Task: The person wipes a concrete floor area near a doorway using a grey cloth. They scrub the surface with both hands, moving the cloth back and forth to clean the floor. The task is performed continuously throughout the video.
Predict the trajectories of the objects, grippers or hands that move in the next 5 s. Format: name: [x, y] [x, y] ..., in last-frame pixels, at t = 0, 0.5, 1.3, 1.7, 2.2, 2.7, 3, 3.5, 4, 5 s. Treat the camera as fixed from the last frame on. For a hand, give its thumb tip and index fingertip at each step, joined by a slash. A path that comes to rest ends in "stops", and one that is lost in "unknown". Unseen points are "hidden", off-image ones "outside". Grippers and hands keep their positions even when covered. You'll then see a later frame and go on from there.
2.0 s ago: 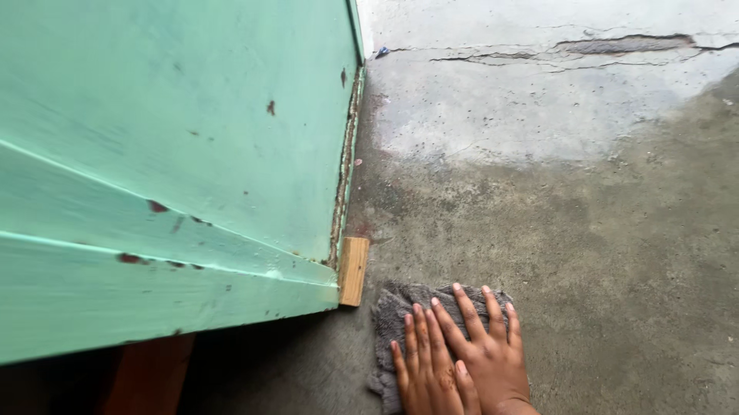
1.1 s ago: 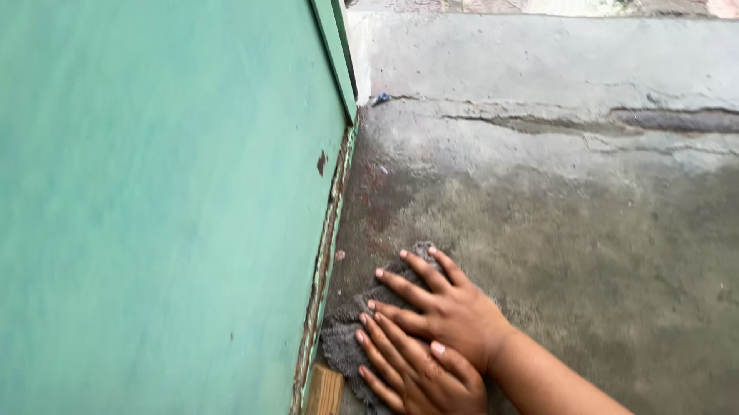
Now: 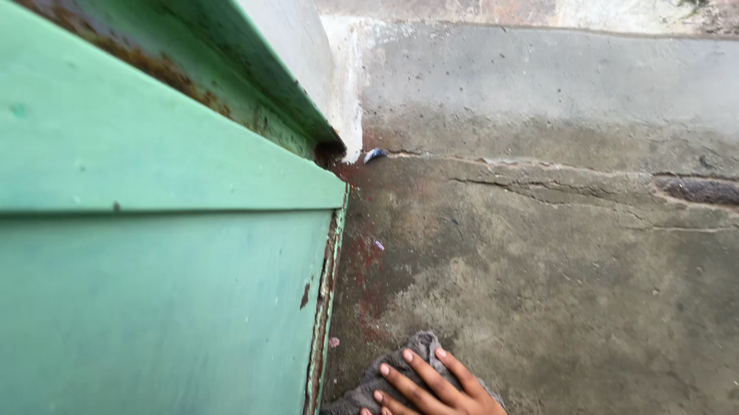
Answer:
grey cloth: [416, 386] [405, 414] outside outside outside outside outside outside outside outside
right hand: [396, 414]/[379, 387] outside/[387, 391] outside outside outside outside/[459, 397] outside outside outside outside

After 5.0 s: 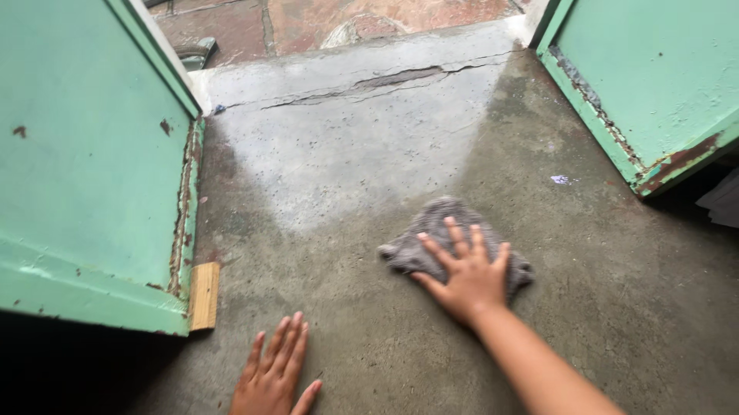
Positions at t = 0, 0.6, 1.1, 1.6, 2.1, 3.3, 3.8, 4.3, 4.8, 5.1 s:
grey cloth: [454, 251] [611, 209] [330, 236] [238, 207] [276, 226] outside [251, 390] [255, 388] outside outside
left hand: [318, 375]/[299, 323] [337, 311]/[305, 265] [310, 312]/[258, 278] [310, 303]/[253, 277] [301, 297]/[253, 269] outside/[315, 396] [247, 398]/[194, 384] [255, 371]/[202, 351] outside/[393, 387] outside/[407, 374]
right hand: [414, 275]/[422, 235] [554, 205]/[590, 181] [291, 277]/[292, 232] [196, 244]/[193, 213] [255, 267]/[234, 237] outside/[345, 387] [249, 386]/[248, 347] [258, 366]/[253, 331] outside/[428, 382] outside/[443, 373]

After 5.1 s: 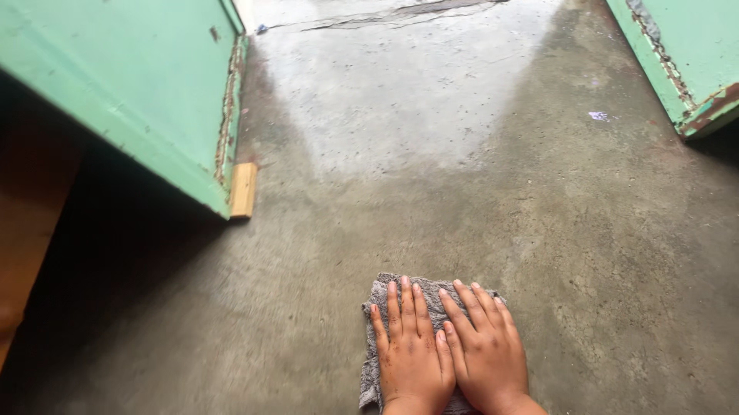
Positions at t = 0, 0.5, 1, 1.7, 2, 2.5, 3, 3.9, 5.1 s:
grey cloth: [430, 344] [423, 228] [439, 180] [495, 322] [500, 311] [507, 218] [520, 169] [598, 332] [642, 202]
left hand: [441, 332]/[411, 289] [437, 213]/[409, 179] [449, 169]/[427, 139] [511, 324]/[490, 276] [513, 303]/[499, 257] [527, 207]/[509, 171] [540, 160]/[522, 128] [626, 342]/[616, 284] [669, 207]/[665, 163]
right hand: [447, 327]/[444, 292] [442, 206]/[440, 179] [454, 165]/[455, 140] [518, 320]/[521, 287] [523, 299]/[525, 266] [536, 202]/[534, 176] [548, 157]/[547, 134] [639, 328]/[636, 288] [675, 202]/[681, 172]

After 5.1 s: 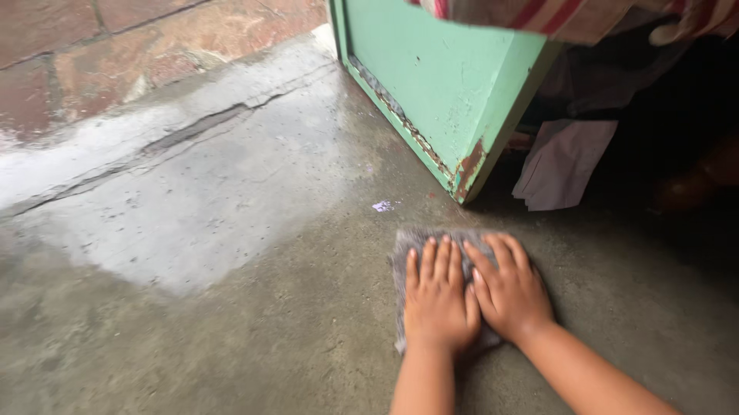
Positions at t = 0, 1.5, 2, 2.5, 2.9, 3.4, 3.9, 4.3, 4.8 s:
grey cloth: [453, 288] outside outside [435, 375] [430, 290] [435, 271] [463, 406] outside outside
left hand: [473, 288]/[453, 244] outside outside/[305, 401] [457, 378]/[428, 317] [447, 289]/[428, 244] [450, 268]/[433, 227] [474, 404]/[448, 345] outside outside
right hand: [478, 277]/[469, 246] outside outside/[329, 387] [459, 354]/[453, 313] [455, 271]/[453, 243] [457, 255]/[456, 229] [479, 382]/[474, 340] outside outside

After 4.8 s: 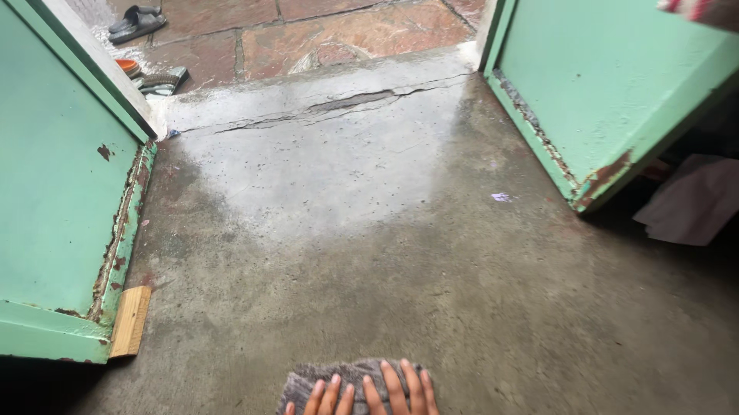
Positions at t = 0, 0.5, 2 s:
grey cloth: [352, 394] [314, 323] [385, 393]
left hand: [357, 409]/[348, 386] [325, 323]/[307, 282] [398, 408]/[389, 342]
right hand: [370, 400]/[370, 375] [329, 306]/[328, 272] [406, 397]/[415, 353]

